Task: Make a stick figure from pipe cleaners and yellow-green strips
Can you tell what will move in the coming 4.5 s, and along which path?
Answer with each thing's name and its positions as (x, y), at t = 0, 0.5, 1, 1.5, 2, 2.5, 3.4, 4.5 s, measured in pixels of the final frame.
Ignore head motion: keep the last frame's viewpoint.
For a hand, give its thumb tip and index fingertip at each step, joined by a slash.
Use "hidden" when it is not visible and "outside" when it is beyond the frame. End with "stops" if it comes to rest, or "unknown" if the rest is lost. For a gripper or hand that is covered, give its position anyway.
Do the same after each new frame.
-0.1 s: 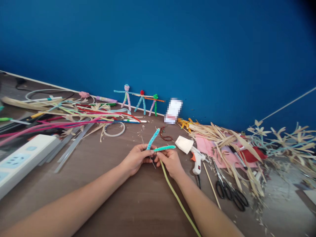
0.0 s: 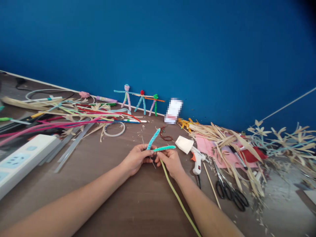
long yellow-green pipe cleaner: (177, 197) (177, 198) (177, 198) (177, 198) (178, 197) (176, 197) (179, 196) (168, 196)
white hot glue gun: (197, 157) (197, 157) (197, 157) (197, 157) (197, 157) (197, 157) (197, 157) (217, 160)
left hand: (155, 151)/(156, 149) (156, 150)/(156, 149) (156, 150)/(156, 149) (157, 151)/(155, 150) (156, 150)/(155, 151) (154, 151)/(153, 155) (156, 150)/(155, 149) (153, 149)/(153, 147)
right hand: (156, 153)/(155, 155) (157, 152)/(156, 153) (157, 152)/(156, 153) (156, 152)/(155, 155) (157, 151)/(155, 156) (156, 150)/(156, 157) (160, 149)/(160, 153) (214, 167)/(217, 166)

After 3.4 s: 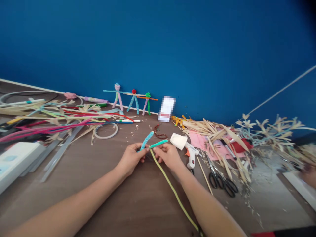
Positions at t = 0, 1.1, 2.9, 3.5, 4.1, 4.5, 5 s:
blue and teal pipe cleaner figure: (149, 145) (146, 144) (147, 145) (147, 146) (150, 148) stops
long yellow-green pipe cleaner: (174, 191) (163, 192) (161, 194) (155, 193) (176, 194) (177, 200) (178, 203)
white hot glue gun: (192, 152) (208, 153) (203, 153) (194, 152) stops
left hand: (150, 148)/(149, 147) (147, 147)/(147, 146) (148, 149)/(148, 147) (148, 148)/(147, 147) (151, 150)/(149, 150) (150, 153)/(150, 157) (152, 151)/(149, 151)
right hand: (154, 148)/(154, 151) (206, 160)/(208, 159) (199, 159)/(201, 158) (152, 154)/(151, 153) (151, 151)/(151, 156) (153, 151)/(154, 157) (152, 152)/(150, 155)

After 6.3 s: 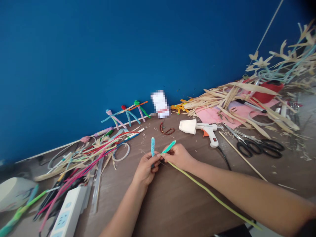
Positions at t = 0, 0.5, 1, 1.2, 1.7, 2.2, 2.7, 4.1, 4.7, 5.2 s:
blue and teal pipe cleaner figure: (160, 152) (160, 152) (160, 152) (161, 153) (161, 153) (162, 152) (162, 151) (159, 150) (157, 151) (166, 161)
long yellow-green pipe cleaner: (210, 194) (211, 194) (211, 194) (211, 196) (210, 196) (210, 195) (211, 195) (195, 184) (198, 188) (209, 180)
left hand: (161, 156)/(159, 156) (161, 156)/(158, 156) (162, 157)/(159, 156) (162, 158)/(159, 157) (163, 157)/(160, 157) (164, 155)/(162, 156) (164, 154)/(162, 157) (162, 153)/(160, 155) (158, 156)/(158, 156) (166, 168)/(167, 167)

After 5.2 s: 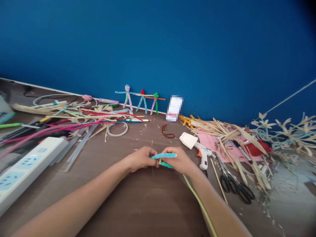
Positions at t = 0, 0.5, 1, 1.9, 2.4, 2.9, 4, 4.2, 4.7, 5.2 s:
blue and teal pipe cleaner figure: (161, 159) (163, 162) (158, 148) (157, 146) (162, 155) (161, 155) (158, 146) (157, 145) (159, 150) (161, 151)
long yellow-green pipe cleaner: (195, 194) (195, 196) (204, 194) (179, 193) (190, 190) (189, 189) (192, 193) (186, 196) (187, 194) (203, 187)
left hand: (159, 165)/(159, 164) (161, 163)/(158, 163) (160, 151)/(157, 151) (156, 148)/(154, 143) (161, 159)/(160, 154) (160, 159)/(158, 154) (158, 149)/(159, 149) (156, 148)/(157, 149) (158, 154)/(158, 156) (163, 155)/(161, 156)
right hand: (161, 159)/(160, 160) (162, 158)/(163, 158) (160, 155)/(163, 157) (158, 158)/(154, 158) (163, 155)/(162, 156) (164, 156)/(162, 157) (159, 155)/(157, 158) (156, 159)/(154, 159) (164, 153)/(161, 154) (165, 155)/(165, 160)

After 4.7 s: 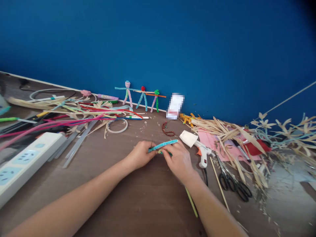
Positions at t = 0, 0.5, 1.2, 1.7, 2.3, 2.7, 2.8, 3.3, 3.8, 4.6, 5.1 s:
blue and teal pipe cleaner figure: (159, 147) (161, 149) (159, 144) (159, 146) (159, 144) (157, 143) (157, 143) (158, 145) (159, 146) (165, 155) (160, 145)
long yellow-green pipe cleaner: (187, 191) (203, 185) (192, 187) (190, 189) (188, 188) (183, 188) (181, 187) (185, 190) (190, 190) (199, 190) (187, 189)
left hand: (158, 151)/(158, 153) (164, 152)/(161, 154) (162, 146)/(161, 146) (162, 149)/(160, 148) (160, 147)/(159, 146) (159, 146)/(156, 145) (158, 146)/(157, 146) (156, 149)/(158, 150) (156, 152)/(155, 153) (164, 156)/(164, 152) (159, 147)/(157, 148)
right hand: (165, 150)/(161, 151) (165, 153)/(165, 157) (162, 149)/(160, 154) (161, 150)/(164, 154) (160, 151)/(159, 154) (159, 153)/(161, 159) (159, 154)/(159, 160) (161, 156)/(160, 159) (163, 152)/(160, 155) (165, 153)/(166, 155) (159, 153)/(157, 156)

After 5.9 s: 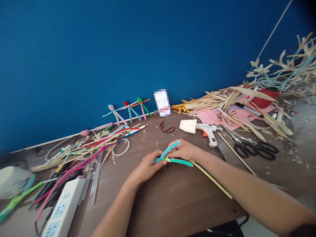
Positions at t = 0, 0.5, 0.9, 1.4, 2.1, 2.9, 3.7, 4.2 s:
blue and teal pipe cleaner figure: (166, 157) (165, 151) (160, 146) (162, 147) (168, 154) (162, 147) (168, 153) (164, 147)
long yellow-green pipe cleaner: (204, 171) (205, 167) (164, 153) (165, 153) (200, 168) (165, 150) (198, 165) (192, 170)
left hand: (166, 161)/(166, 160) (164, 155)/(163, 155) (159, 150)/(158, 151) (162, 156)/(162, 156) (165, 157)/(166, 157) (160, 152)/(161, 153) (166, 157)/(167, 156) (162, 150)/(161, 152)
right hand: (168, 156)/(167, 156) (167, 152)/(168, 153) (164, 158)/(164, 158) (167, 149)/(166, 153) (168, 152)/(168, 152) (166, 155)/(165, 156) (168, 154)/(169, 153) (164, 152)/(166, 160)

